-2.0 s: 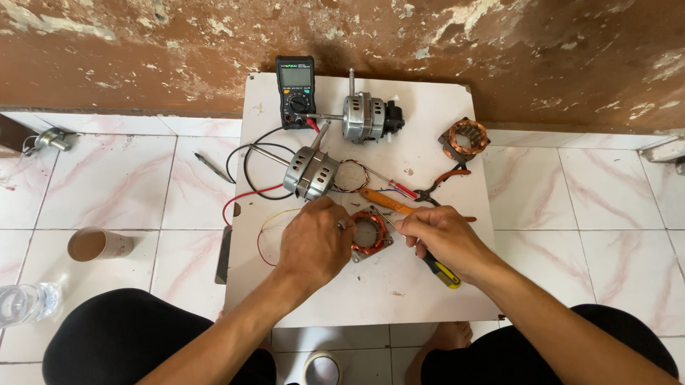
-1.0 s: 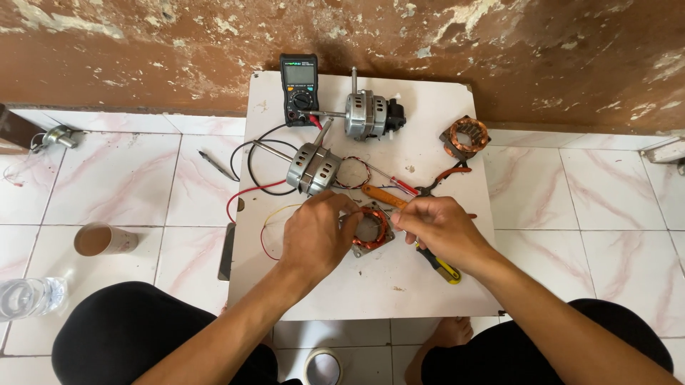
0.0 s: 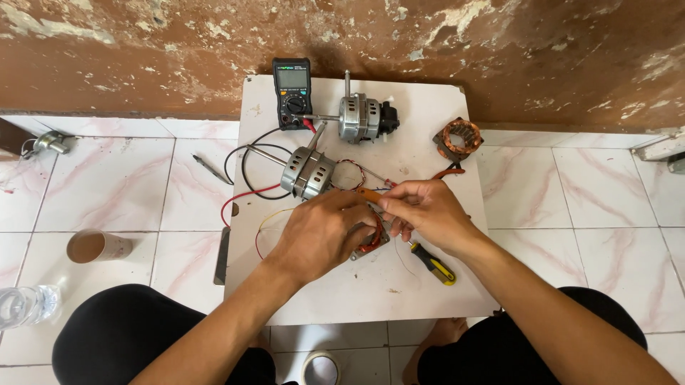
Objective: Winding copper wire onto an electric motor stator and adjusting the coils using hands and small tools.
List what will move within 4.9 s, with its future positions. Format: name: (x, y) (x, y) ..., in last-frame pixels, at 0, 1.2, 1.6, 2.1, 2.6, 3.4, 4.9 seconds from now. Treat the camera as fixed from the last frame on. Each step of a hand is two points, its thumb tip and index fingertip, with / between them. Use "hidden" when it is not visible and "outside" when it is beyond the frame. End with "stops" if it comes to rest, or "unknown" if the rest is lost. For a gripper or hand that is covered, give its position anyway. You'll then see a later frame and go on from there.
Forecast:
thin strand of copper wire: (381, 210) (392, 225) (387, 224) (390, 238) (391, 239) (370, 228) hidden
left hand: (365, 230)/(371, 223) (391, 224)/(402, 211) (363, 219)/(364, 215) (338, 227)/(345, 226) (334, 225)/(343, 222) (339, 226)/(340, 232) (330, 212)/(333, 227)
right hand: (384, 205)/(382, 203) (397, 242)/(395, 243) (412, 250)/(410, 253) (420, 251)/(415, 255) (424, 253)/(421, 259) (392, 238)/(382, 236) (401, 240)/(370, 226)

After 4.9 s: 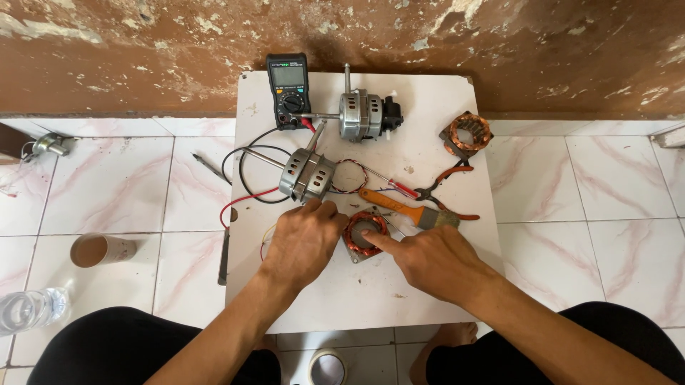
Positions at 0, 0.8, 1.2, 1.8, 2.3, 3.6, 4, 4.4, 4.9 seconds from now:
left hand: (328, 217)/(332, 233) (343, 221)/(346, 223) (350, 224)/(355, 214) (353, 220)/(351, 215) (355, 219)/(345, 208) (341, 238)/(347, 224) stops
right hand: (403, 246)/(371, 231) (360, 230)/(354, 223) (362, 225)/(357, 218) (361, 225)/(354, 220) (357, 220)/(352, 220) (365, 226)/(362, 225) stops

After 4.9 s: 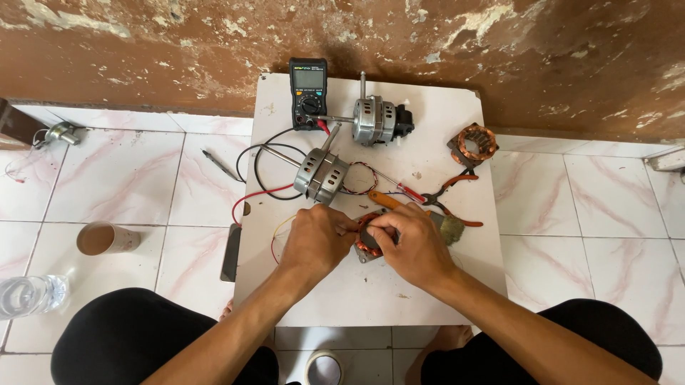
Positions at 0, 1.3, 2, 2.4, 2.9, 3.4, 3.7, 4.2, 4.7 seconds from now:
right hand: (371, 227)/(372, 230) (370, 228)/(362, 224) (362, 232)/(360, 231) (375, 230)/(374, 229) (384, 234)/(379, 234) (384, 235)/(388, 234) (385, 235)/(391, 234) (383, 229)/(387, 225) (389, 231)/(385, 233)

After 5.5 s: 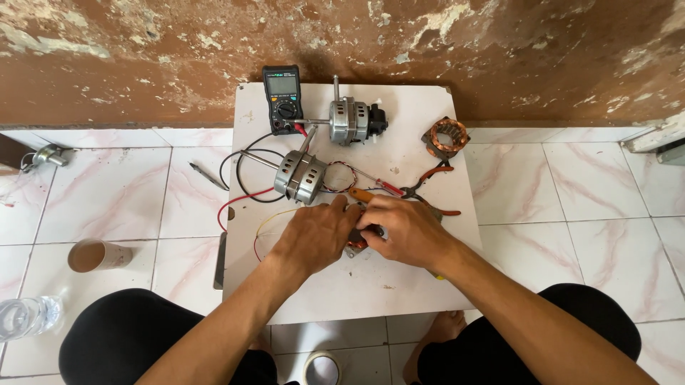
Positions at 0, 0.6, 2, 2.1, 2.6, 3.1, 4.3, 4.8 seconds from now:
left hand: (337, 224)/(343, 222) (346, 232)/(338, 240) (338, 231)/(338, 232) (339, 232)/(337, 234) (340, 237)/(335, 246) (348, 233)/(344, 233) (340, 228)/(335, 239) (340, 227)/(336, 232)
right hand: (369, 233)/(363, 230) (369, 219)/(368, 219) (364, 231)/(355, 225) (364, 229)/(357, 225) (355, 217)/(357, 219) (358, 222)/(362, 220) (363, 235)/(360, 224) (363, 236)/(370, 240)

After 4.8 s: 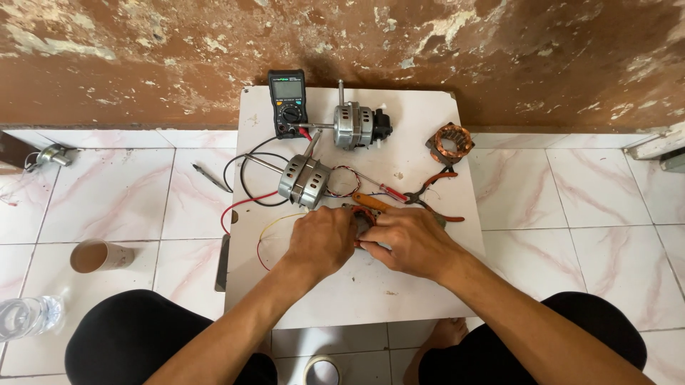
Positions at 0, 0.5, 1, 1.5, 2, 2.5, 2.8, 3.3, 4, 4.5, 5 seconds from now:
left hand: (345, 231)/(341, 236) (350, 225)/(349, 231) (352, 233)/(348, 230) (354, 229)/(346, 228) (340, 226)/(339, 240) (345, 222)/(347, 220) (344, 221)/(346, 222) (343, 220)/(339, 224) (346, 222)/(345, 227) (357, 247)/(361, 217) (352, 240)/(358, 224)
right hand: (368, 241)/(375, 245) (365, 230)/(369, 233) (365, 217)/(369, 221) (372, 220)/(368, 220) (378, 223)/(369, 215) (386, 226)/(374, 213) (386, 226)/(375, 213) (386, 227)/(377, 211) (386, 226)/(376, 212) (387, 224)/(383, 231) (393, 224)/(390, 233)

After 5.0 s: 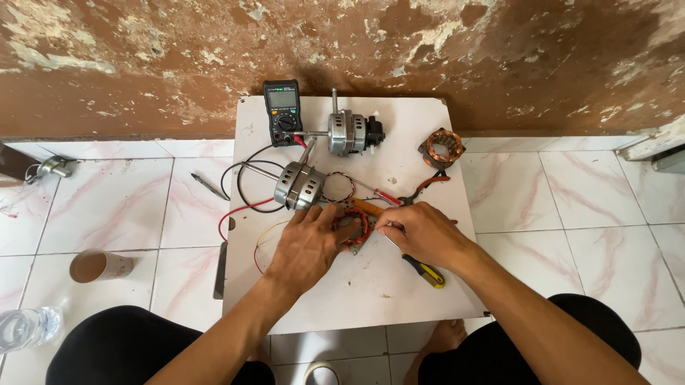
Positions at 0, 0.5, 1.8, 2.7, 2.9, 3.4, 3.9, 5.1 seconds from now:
copper-wound stator with square metal frame: (352, 229) (355, 228) (351, 226) (330, 190) (333, 190) (337, 198) stops
thin strand of copper wire: (376, 228) (377, 230) (444, 245) (446, 221) (421, 208) (396, 198) (395, 196) (382, 202)
left hand: (348, 247)/(354, 231) (363, 245)/(346, 209) (367, 248)/(342, 207) (347, 223)/(321, 152) (350, 224)/(324, 154) (349, 230)/(331, 161) (355, 236)/(334, 170) (355, 229)/(327, 178)
right hand: (387, 231)/(385, 239) (391, 232)/(388, 244) (447, 244)/(457, 256) (491, 216)/(478, 212) (441, 238)/(457, 219) (406, 222)/(415, 224) (404, 212)/(406, 224) (387, 226)/(386, 215)

